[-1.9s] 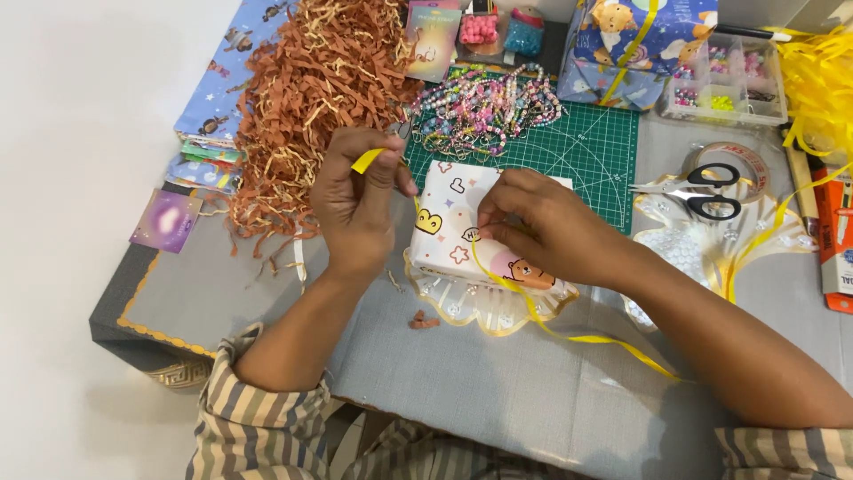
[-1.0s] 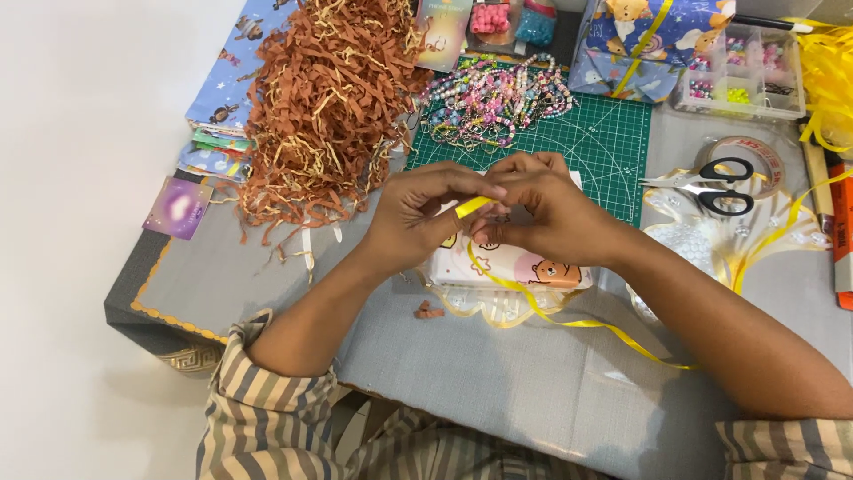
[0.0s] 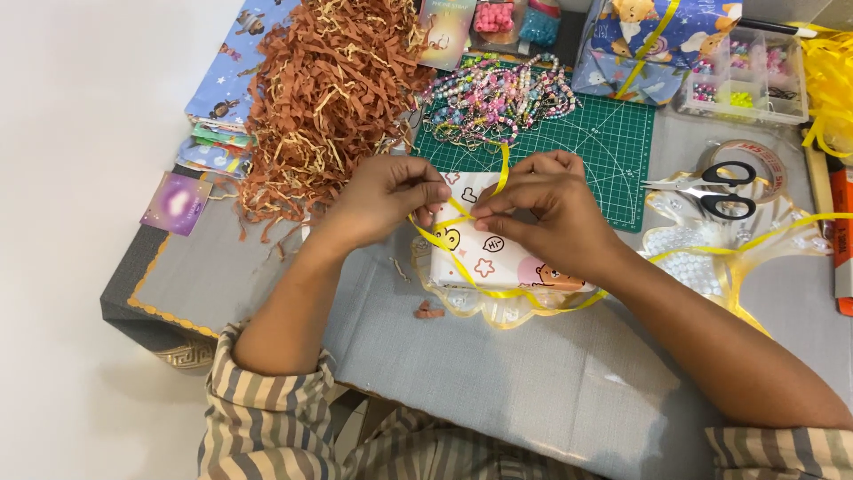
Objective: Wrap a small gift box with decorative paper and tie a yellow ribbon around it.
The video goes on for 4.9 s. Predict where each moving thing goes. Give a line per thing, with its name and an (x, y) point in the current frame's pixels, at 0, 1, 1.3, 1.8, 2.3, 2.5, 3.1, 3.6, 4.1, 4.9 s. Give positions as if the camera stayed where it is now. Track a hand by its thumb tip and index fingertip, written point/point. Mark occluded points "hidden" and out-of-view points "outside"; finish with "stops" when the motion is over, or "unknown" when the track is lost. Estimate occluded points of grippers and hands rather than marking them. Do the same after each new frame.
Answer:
thin yellow ribbon: (464, 273) (460, 230) (447, 223) (406, 192) (438, 222) (442, 225) (469, 226) stops
left hand: (443, 190)/(444, 198) (454, 163)/(444, 171) (412, 136)/(403, 150) (235, 65)/(251, 60) (403, 228)/(431, 197) (417, 236)/(416, 223) (470, 155)/(473, 152) (470, 155)/(472, 162) (464, 167)/(466, 166) (449, 190)/(449, 196)
right hand: (480, 221)/(479, 214) (484, 259)/(474, 263) (486, 258)/(475, 259) (485, 257)/(477, 261) (485, 259)/(478, 262) (486, 259)/(478, 263) (479, 269)/(469, 264) (472, 280)/(457, 281) (454, 285)/(456, 288) (455, 290)/(435, 278)

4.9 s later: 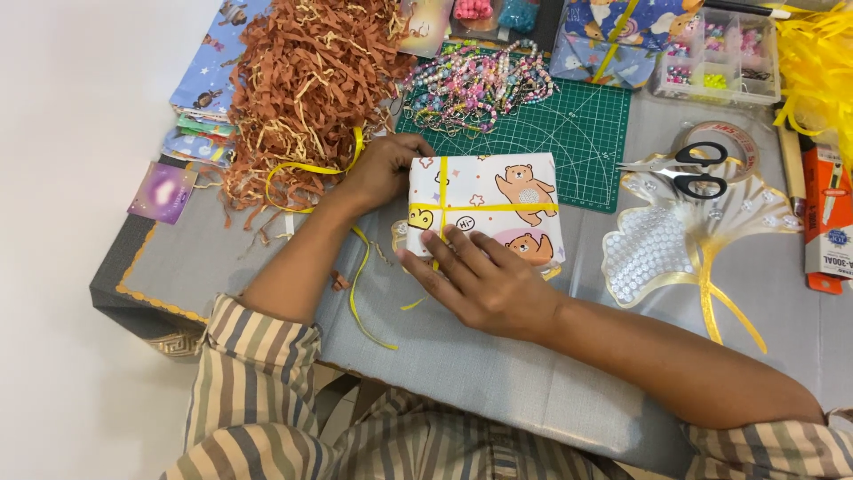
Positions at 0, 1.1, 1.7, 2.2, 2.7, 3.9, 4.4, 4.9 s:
gift box wrapped in white bear-print paper: (484, 209) (508, 164) (544, 218) (524, 253) (513, 256) (482, 249) stops
thin yellow ribbon: (444, 207) (507, 131) (511, 196) (444, 210) (445, 203) (457, 193) (445, 186) (483, 230)
left hand: (432, 174)/(432, 180) (465, 241)/(461, 240) (460, 245)/(457, 239) (467, 232)/(445, 214) (446, 215)/(450, 195) (435, 168)/(429, 168) (406, 240)/(420, 202) (489, 169)/(497, 141)
right hand: (430, 265)/(410, 254) (511, 168)/(495, 139) (480, 237)/(473, 228) (476, 200)/(477, 202) (459, 186)/(457, 177) (476, 197)/(468, 192) (474, 189)/(469, 183) (468, 196)/(472, 201)

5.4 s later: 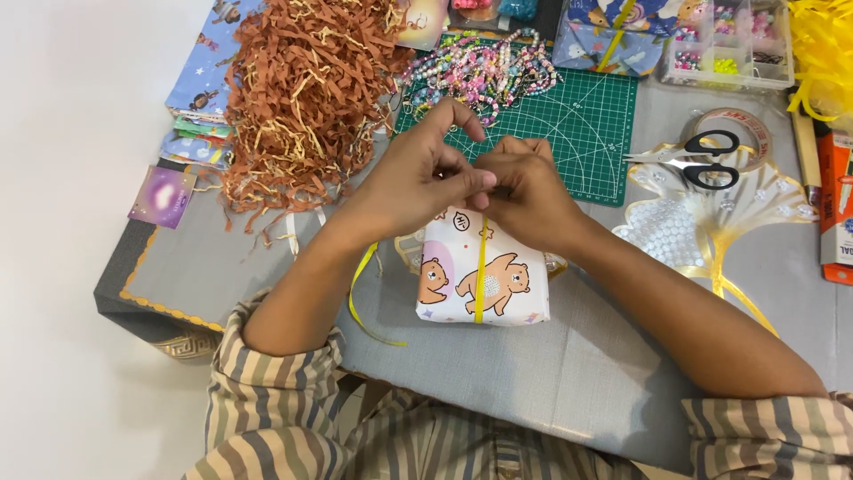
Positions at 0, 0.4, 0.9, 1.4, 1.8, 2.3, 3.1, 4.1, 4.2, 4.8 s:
thin yellow ribbon: (484, 227) (456, 200) (468, 180) (462, 193) (466, 205) (473, 204) (476, 206) (496, 202) (490, 211) (478, 210)
left hand: (494, 179)/(475, 146) (458, 157)/(446, 111) (457, 209)/(444, 192) (443, 206)/(444, 196) (455, 216)/(454, 219) (451, 203)/(453, 209) (452, 206)/(454, 211) (441, 203)/(446, 212) stops
right hand: (461, 198)/(483, 209) (449, 205)/(445, 201) (455, 193)/(485, 215) (469, 180)/(461, 183) (463, 189)/(476, 161) (478, 214)/(466, 210) (485, 201)/(497, 201) (716, 135)/(750, 93) unknown

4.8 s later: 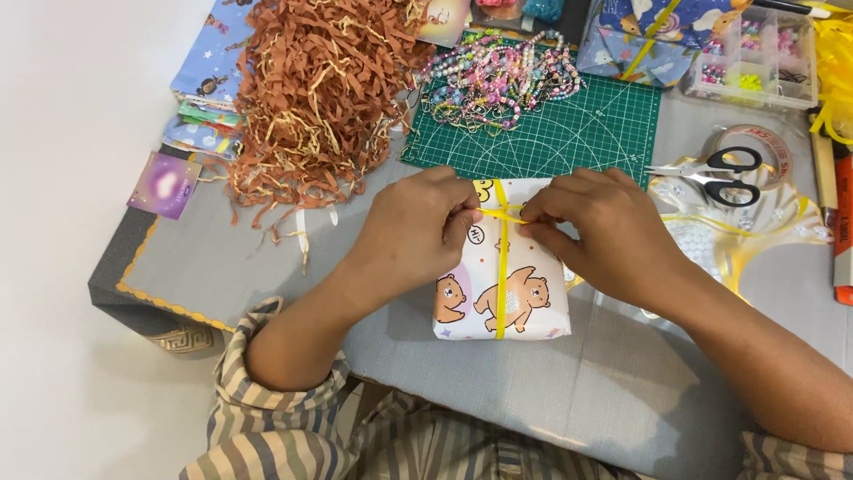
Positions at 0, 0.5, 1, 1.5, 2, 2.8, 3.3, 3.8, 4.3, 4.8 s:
gift box wrapped in white bear-print paper: (501, 259) (506, 264) (487, 259) (487, 260) (487, 260) (490, 243) stops
thin yellow ribbon: (503, 216) (504, 215) (493, 213) (495, 215) (493, 216) (502, 199) (510, 196) (513, 185) (512, 183) (507, 176)
left hand: (467, 213)/(466, 217) (463, 199)/(463, 207) (464, 180)/(466, 183) (465, 214)/(466, 195) (474, 210)/(469, 212) (494, 196)/(492, 193) (501, 195)/(493, 198) (497, 198)/(493, 190) stops
right hand: (527, 230)/(529, 223) (549, 222)/(549, 221) (531, 236)/(529, 235) (528, 236)/(530, 241) (528, 236)/(530, 242) (532, 222)/(529, 220) (567, 219)/(569, 237) (534, 178)/(518, 178) (521, 177)/(514, 133) (524, 181)/(537, 143)

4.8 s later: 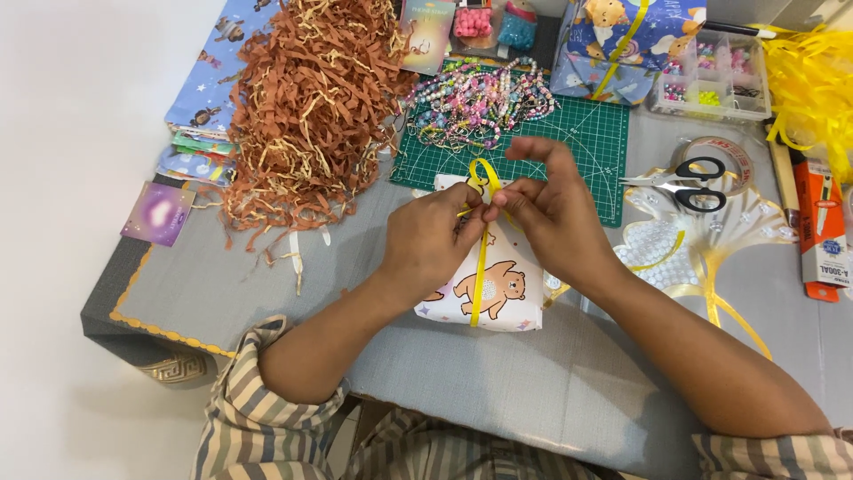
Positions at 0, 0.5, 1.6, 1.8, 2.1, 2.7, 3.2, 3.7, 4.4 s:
thin yellow ribbon: (489, 189) (491, 194) (490, 203) (491, 205) (494, 205) stops
left hand: (479, 210)/(475, 203) (477, 209)/(475, 203) (472, 209)/(474, 203) (473, 207)/(474, 204) (473, 208)/(473, 206) (472, 214)/(470, 214) (483, 213)/(485, 213) (500, 214)/(501, 203) (494, 209)/(496, 200)
right hand: (505, 193)/(514, 158) (501, 200)/(492, 192) (502, 202)/(494, 210) (505, 204)/(498, 212) (507, 202)/(498, 208) (506, 200)/(497, 200) (507, 199)/(507, 181) (506, 198)/(497, 197) (509, 197)/(502, 190)

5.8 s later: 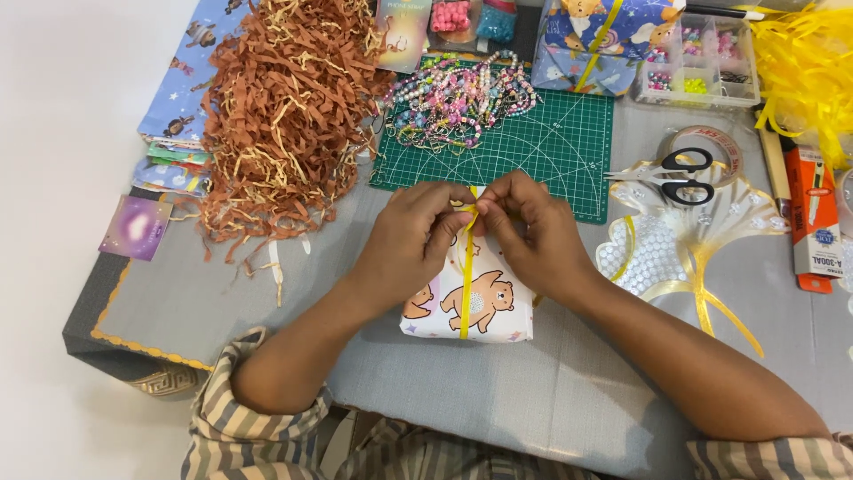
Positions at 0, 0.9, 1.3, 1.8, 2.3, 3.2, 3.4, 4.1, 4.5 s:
left hand: (468, 208)/(473, 202) (474, 220)/(474, 209) (469, 215)/(470, 208) (463, 210)/(463, 207) (462, 209)/(463, 207) (462, 209)/(468, 205) (459, 207)/(464, 210) (441, 196)/(449, 205) (425, 194)/(431, 198)
right hand: (481, 207)/(477, 212) (487, 207)/(482, 212) (478, 210)/(477, 205) (485, 220)/(492, 188) (478, 207)/(469, 206) (484, 221)/(478, 213) (475, 210)/(480, 195) (495, 209)/(505, 208) (499, 228)/(503, 222)

